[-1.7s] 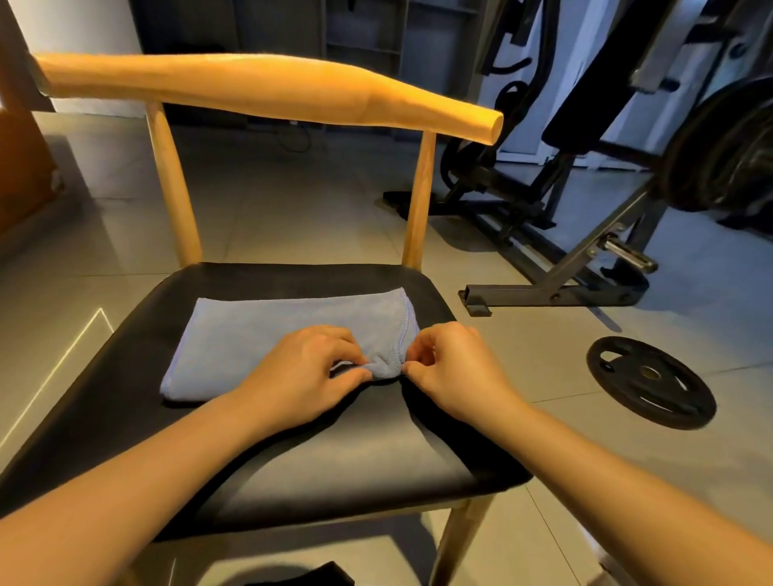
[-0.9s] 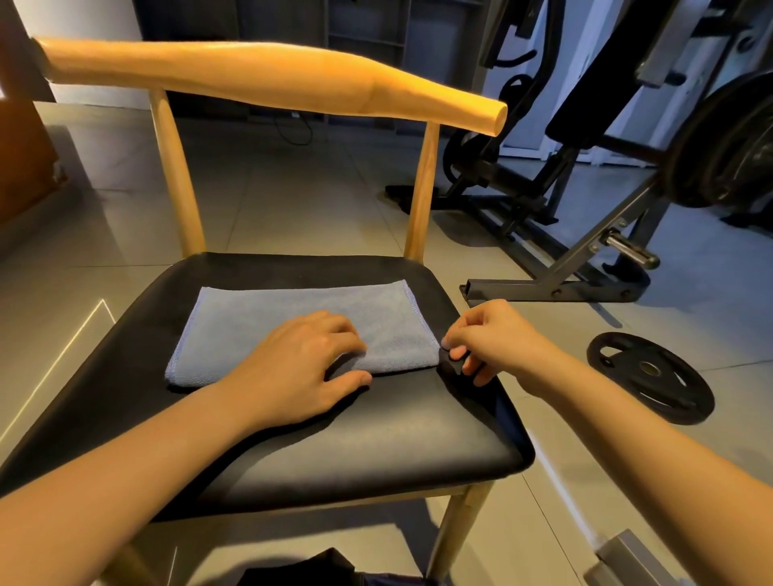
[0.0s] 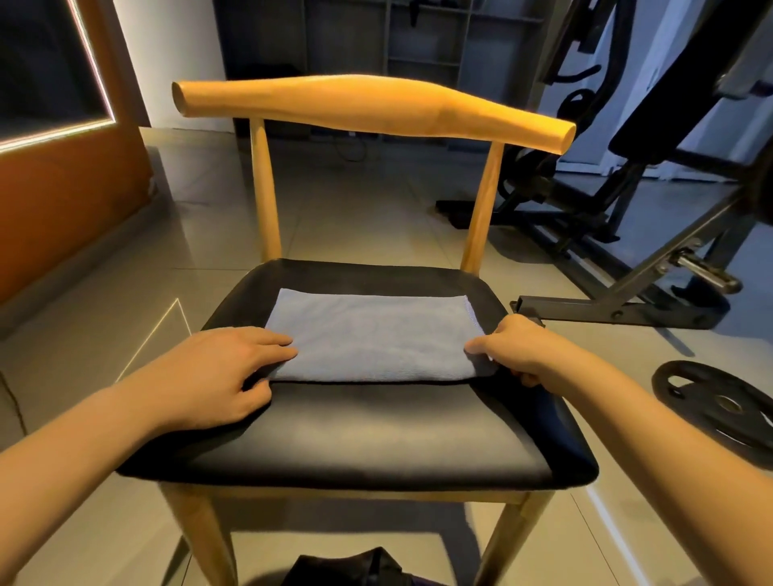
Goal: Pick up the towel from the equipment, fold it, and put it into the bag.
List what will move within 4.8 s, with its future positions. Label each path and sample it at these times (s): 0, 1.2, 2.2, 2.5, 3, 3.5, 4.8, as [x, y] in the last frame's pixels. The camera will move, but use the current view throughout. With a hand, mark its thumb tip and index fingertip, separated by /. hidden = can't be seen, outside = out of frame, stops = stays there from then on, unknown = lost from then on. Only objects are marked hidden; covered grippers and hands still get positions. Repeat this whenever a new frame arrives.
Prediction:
small blue towel: [377, 338] [387, 358] [401, 367] [396, 382] [396, 390] [394, 389] [404, 377]
left hand: [278, 379]/[306, 347] [309, 418]/[325, 400] [351, 379]/[359, 377] [331, 391]/[330, 401] [337, 380]/[331, 391] [331, 392]/[333, 386] [345, 368]/[355, 375]
right hand: [468, 348]/[490, 355] [331, 454]/[336, 432] [388, 400]/[408, 411] [410, 424]/[414, 436] [428, 430]/[451, 464] [433, 434]/[456, 444] [459, 447]/[449, 426]

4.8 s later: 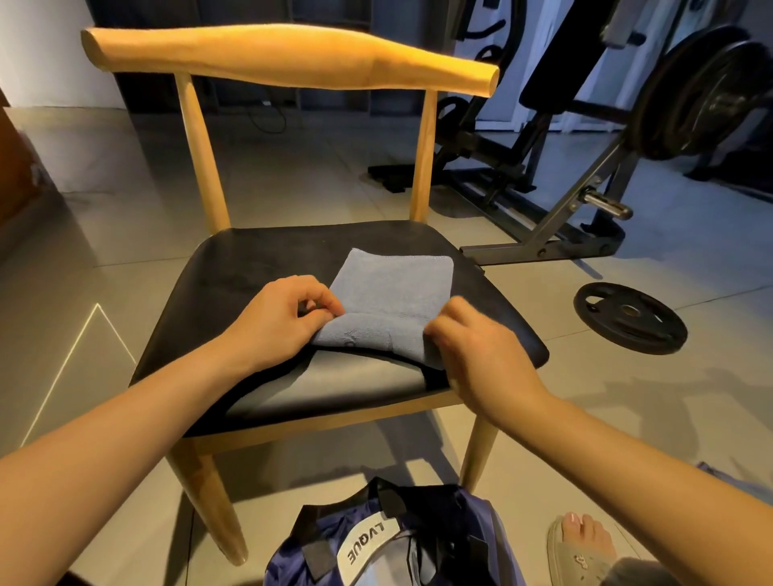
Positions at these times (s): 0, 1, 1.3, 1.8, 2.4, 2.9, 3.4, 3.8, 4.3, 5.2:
small blue towel: [386, 309] [383, 304] [385, 306] [381, 300] [378, 302] [374, 297] [375, 293] [373, 298] [382, 300] [440, 276]
left hand: [330, 311]/[342, 315] [338, 302]/[344, 299] [344, 316]/[349, 305] [355, 324]/[352, 294] [351, 320]/[356, 287] [333, 279]/[351, 277] [339, 299]/[351, 289] [344, 305]/[348, 288] [347, 316]/[356, 266] [459, 324]/[449, 240]
right hand: [442, 358]/[432, 342] [425, 327]/[436, 322] [432, 307]/[449, 327] [419, 316]/[417, 307] [418, 293]/[421, 287] [416, 294]/[411, 269] [407, 308]/[405, 271] [405, 315]/[405, 282] [419, 304]/[415, 289] [458, 260]/[461, 248]

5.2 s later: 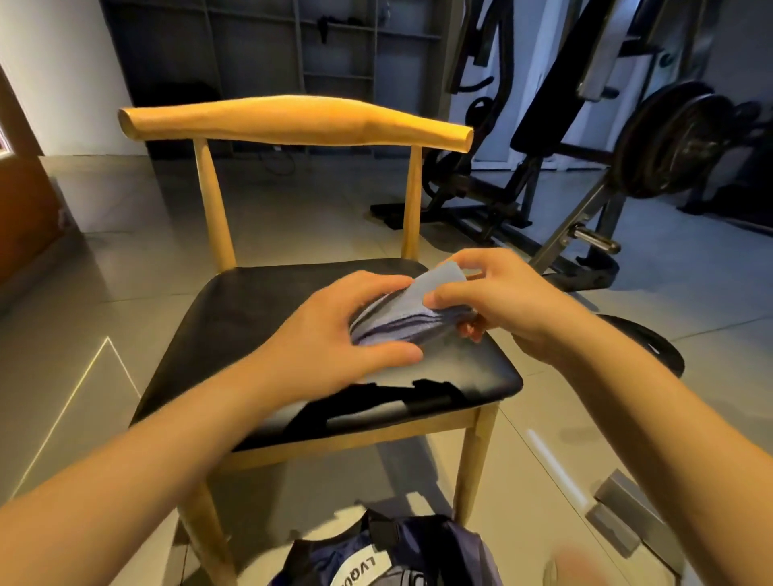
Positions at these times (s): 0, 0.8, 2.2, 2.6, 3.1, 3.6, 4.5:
small blue towel: [408, 311] [471, 431] outside outside outside outside outside
navy duffel bag: [386, 557] [386, 557] outside outside outside outside outside
left hand: [420, 352]/[415, 280] [499, 409]/[495, 380] [366, 572]/[363, 539] [373, 523]/[362, 524] [380, 504]/[365, 507] [377, 503]/[370, 506] [378, 507]/[366, 514]
right hand: [425, 297]/[429, 286] [514, 354]/[496, 336] outside outside outside/[373, 576] outside outside

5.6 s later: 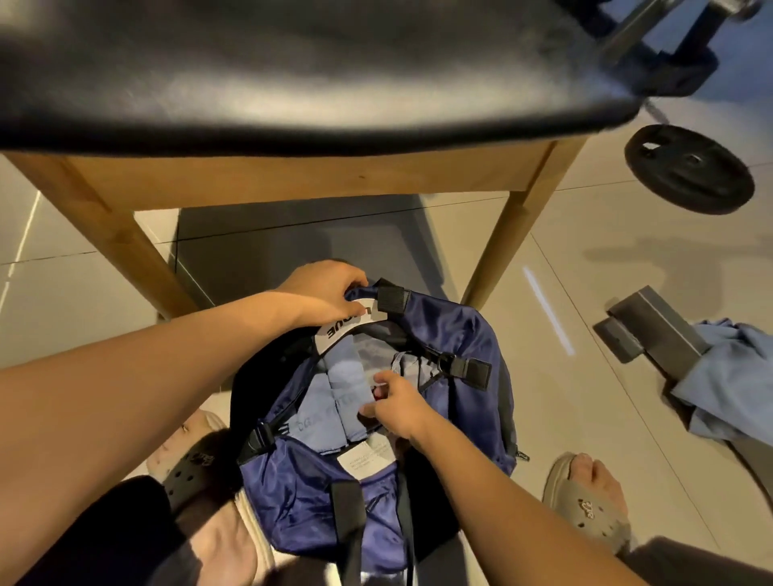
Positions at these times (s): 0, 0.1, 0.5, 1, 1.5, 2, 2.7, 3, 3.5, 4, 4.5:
navy duffel bag: [374, 423] [378, 429] [454, 506] [613, 221] stops
left hand: [366, 307]/[364, 294] [366, 303]/[362, 292] [486, 309]/[464, 303] outside unknown
right hand: [361, 412]/[370, 384] [378, 406]/[377, 389] [535, 321]/[527, 319] outside unknown

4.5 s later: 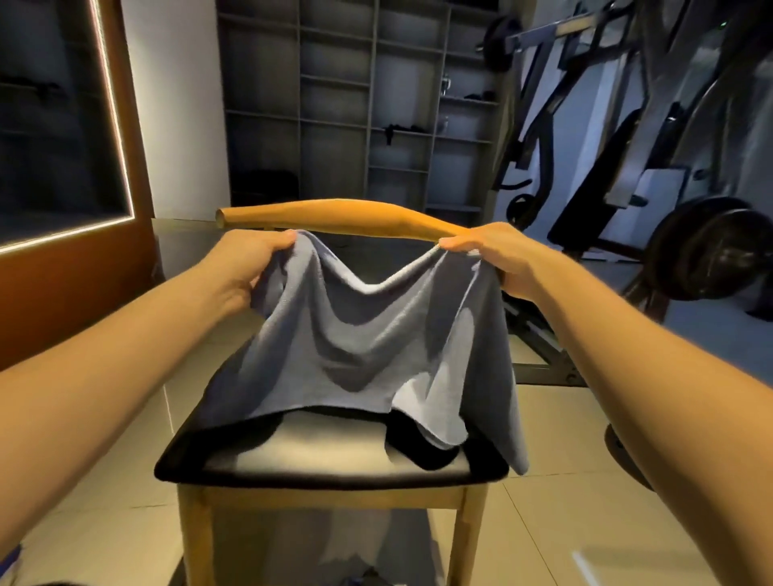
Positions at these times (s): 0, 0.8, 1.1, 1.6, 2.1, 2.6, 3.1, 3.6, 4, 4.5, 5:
grey-blue towel: [374, 344] [409, 397] [407, 412] [402, 400] [389, 409] [400, 411] [411, 416] [412, 419] [411, 423] [428, 402] [458, 399]
left hand: [298, 231]/[303, 236] [345, 322]/[351, 318] [345, 331]/[350, 327] [374, 340]/[361, 308] [345, 376]/[334, 375] [401, 354]/[406, 359] [417, 354]/[418, 355] [419, 356]/[433, 357] [425, 362]/[434, 363] [416, 396]/[405, 395] [434, 393]/[426, 408]
right hand: [435, 246]/[444, 250] [466, 361]/[464, 367] [487, 383]/[480, 388] [473, 376]/[481, 379] [457, 387]/[450, 403] [438, 381]/[427, 372] [434, 358]/[433, 369] [424, 357]/[424, 356] [426, 358]/[424, 355] [481, 331]/[473, 342] [526, 348]/[516, 346]

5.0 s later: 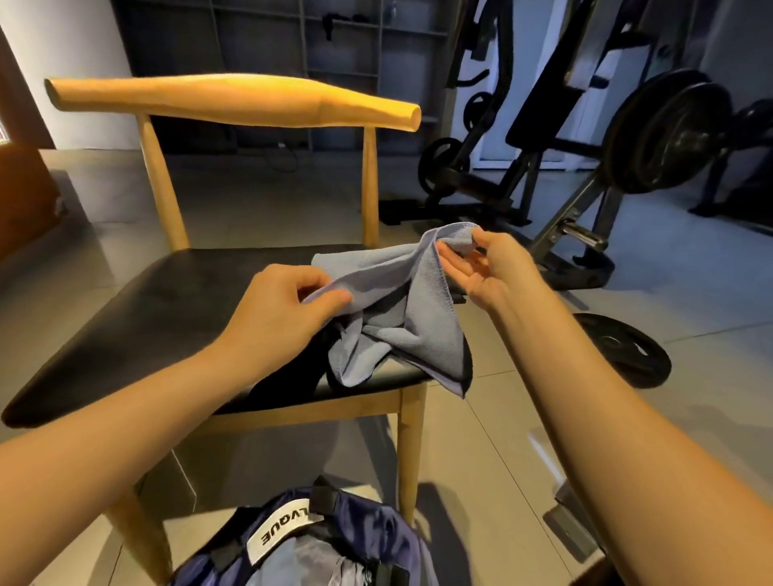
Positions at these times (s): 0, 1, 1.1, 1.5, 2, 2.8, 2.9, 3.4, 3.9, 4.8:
grey-blue towel: [393, 302] [382, 304] [384, 304] [401, 291] [358, 248] [275, 219] [258, 222] [175, 193] [235, 299] [282, 315]
left hand: [348, 290]/[341, 310] [467, 353]/[453, 351] [455, 356]/[441, 359] [361, 290]/[362, 301] [235, 197]/[227, 212] outside outside outside [0, 95]/[19, 103] [178, 197]/[182, 200]
right hand: [463, 234]/[454, 235] [480, 251]/[469, 255] [485, 249]/[475, 252] [511, 222]/[505, 218] [506, 120]/[490, 114] outside outside outside [403, 90]/[395, 87] [375, 206]/[368, 206]

